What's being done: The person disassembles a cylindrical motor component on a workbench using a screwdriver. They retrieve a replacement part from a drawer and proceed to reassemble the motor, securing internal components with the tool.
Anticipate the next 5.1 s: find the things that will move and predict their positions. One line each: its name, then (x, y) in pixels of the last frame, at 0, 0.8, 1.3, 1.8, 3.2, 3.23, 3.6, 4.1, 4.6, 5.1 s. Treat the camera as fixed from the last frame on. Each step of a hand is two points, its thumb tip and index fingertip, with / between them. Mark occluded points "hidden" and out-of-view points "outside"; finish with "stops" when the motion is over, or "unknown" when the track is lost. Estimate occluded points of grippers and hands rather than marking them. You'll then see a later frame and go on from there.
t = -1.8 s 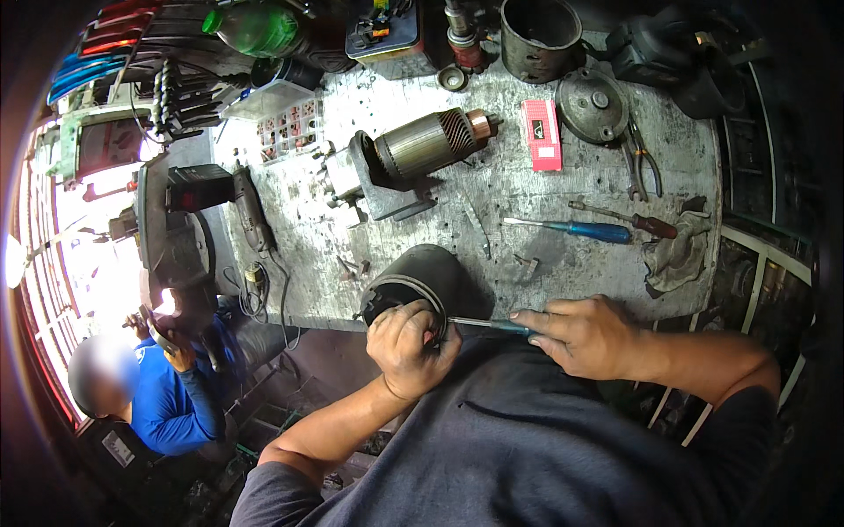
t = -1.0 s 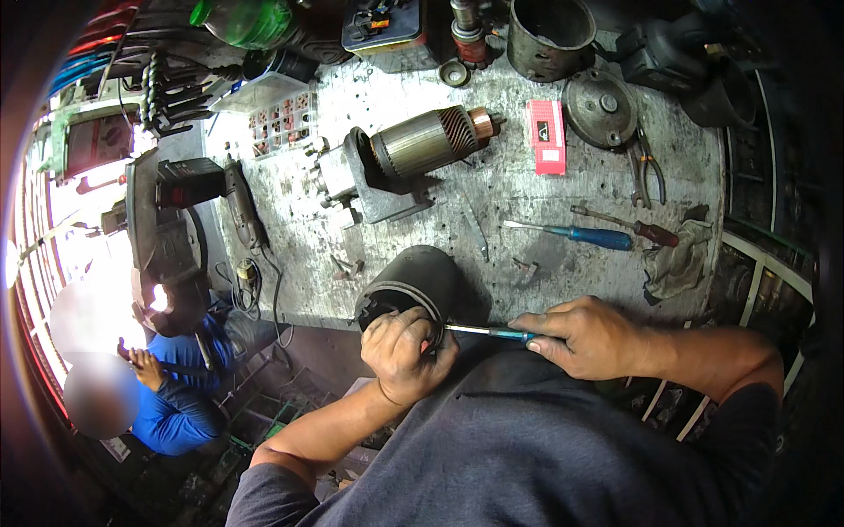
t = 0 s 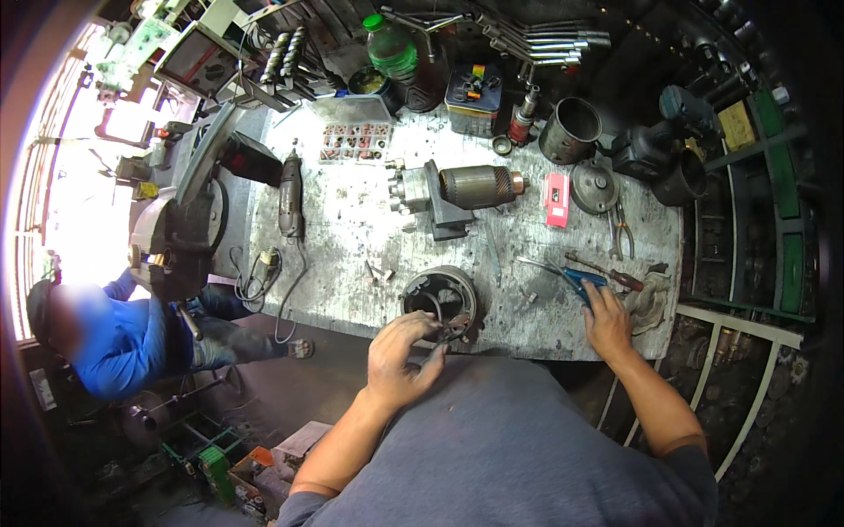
dark cylindrical motor housing: (440, 303) (450, 307) (491, 314) (497, 313) (444, 296) stops
blue-handled screwdriver: (568, 278) (577, 294) stops
left hand: (439, 344)/(431, 328) (451, 342)/(439, 264) (469, 339)/(480, 270) (486, 342)/(501, 281) (427, 327)/(401, 263) (422, 328)/(392, 268) (402, 342)/(379, 311) (430, 325)/(416, 294) (450, 307)/(451, 286) (448, 302)/(443, 286)
right hand: (586, 312)/(586, 280) (499, 333)/(502, 313) (520, 340)/(533, 323) (539, 329)/(539, 318) (474, 296)/(467, 281) (475, 296)/(467, 280) (476, 294)/(467, 278) (468, 288)/(451, 281) (500, 293)/(495, 266) (516, 300)/(513, 275)

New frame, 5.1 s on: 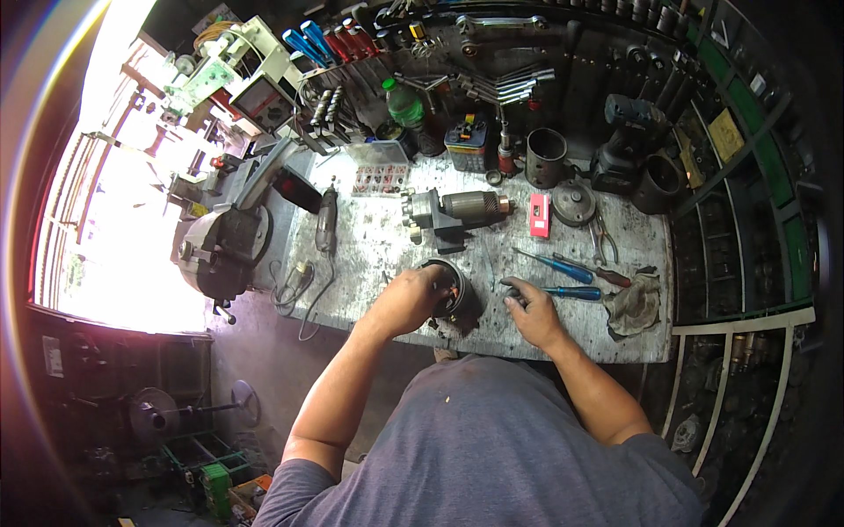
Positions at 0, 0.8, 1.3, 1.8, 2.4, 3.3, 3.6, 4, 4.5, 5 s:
dark cylindrical motor housing: (443, 287) (443, 287) (443, 287) (443, 287) (443, 287) (455, 292) (447, 291) (387, 344) (250, 429) (195, 437)
left hand: (444, 294)/(441, 283) (415, 289)/(403, 284) (450, 336)/(443, 330) (383, 304)/(391, 304) (409, 330)/(404, 314) (438, 327)/(426, 279) (454, 323)/(435, 265) (416, 374)/(390, 322) (285, 432)/(260, 419) (227, 444)/(209, 440)
right hand: (507, 301)/(504, 280) (461, 298)/(458, 286) (480, 299)/(478, 282) (483, 305)/(479, 286) (486, 310)/(484, 292) (471, 332)/(489, 263) (451, 326)/(475, 259) (409, 378)/(405, 306) (272, 440)/(246, 404) (209, 441)/(191, 424)

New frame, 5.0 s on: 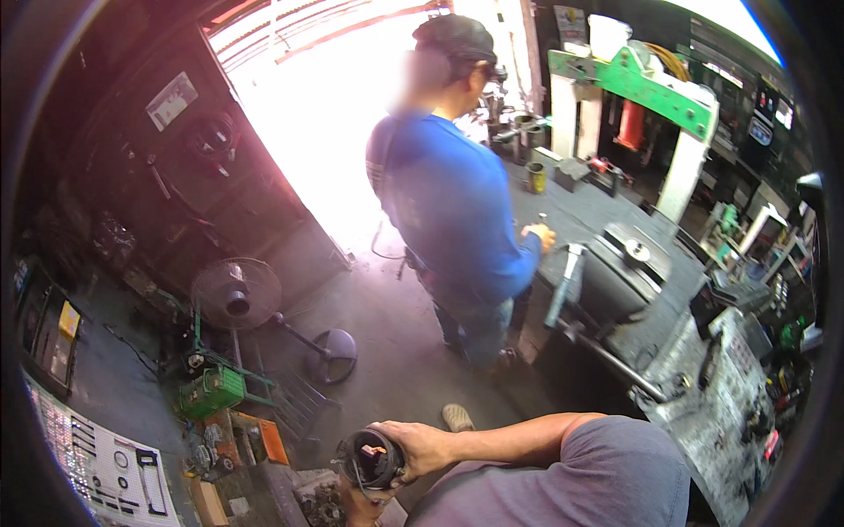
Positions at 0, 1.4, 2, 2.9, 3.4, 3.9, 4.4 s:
dark cylindrical motor housing: (372, 460) (361, 193) (431, 164) (459, 160) stops
large soldering iron: hidden (520, 128) (520, 128) (534, 135) (524, 153) (531, 172) (531, 157)
left hand: (401, 482)/(365, 455) (355, 211)/(367, 197) (424, 179)/(445, 169) (442, 168)/(453, 151) (381, 215)/(382, 209) (411, 199)/(413, 194) (389, 215)/(388, 215)
right hand: (399, 481)/(370, 428) (353, 210)/(379, 192) (419, 170)/(446, 164) (516, 146)/(535, 157) (517, 174)/(524, 180) (534, 184)/(540, 190) (520, 179)/(534, 182)

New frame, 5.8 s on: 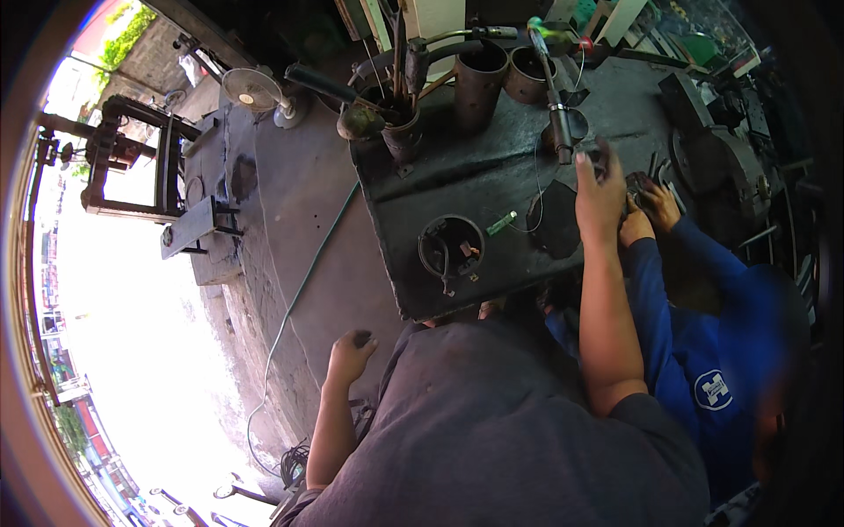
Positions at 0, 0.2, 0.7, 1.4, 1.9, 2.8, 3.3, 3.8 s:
left hand: (376, 343)/(366, 333) (421, 316)/(411, 297) (439, 293)/(434, 289) (418, 240)/(405, 229) (412, 243)/(405, 231) (417, 243)/(410, 232) (411, 256)/(403, 243) (445, 295)/(430, 278)
right hand: (577, 156)/(591, 143) (539, 221)/(544, 204) (512, 270)/(517, 250) (497, 273)/(498, 250) (504, 278)/(507, 258) (504, 278)/(507, 262) stops

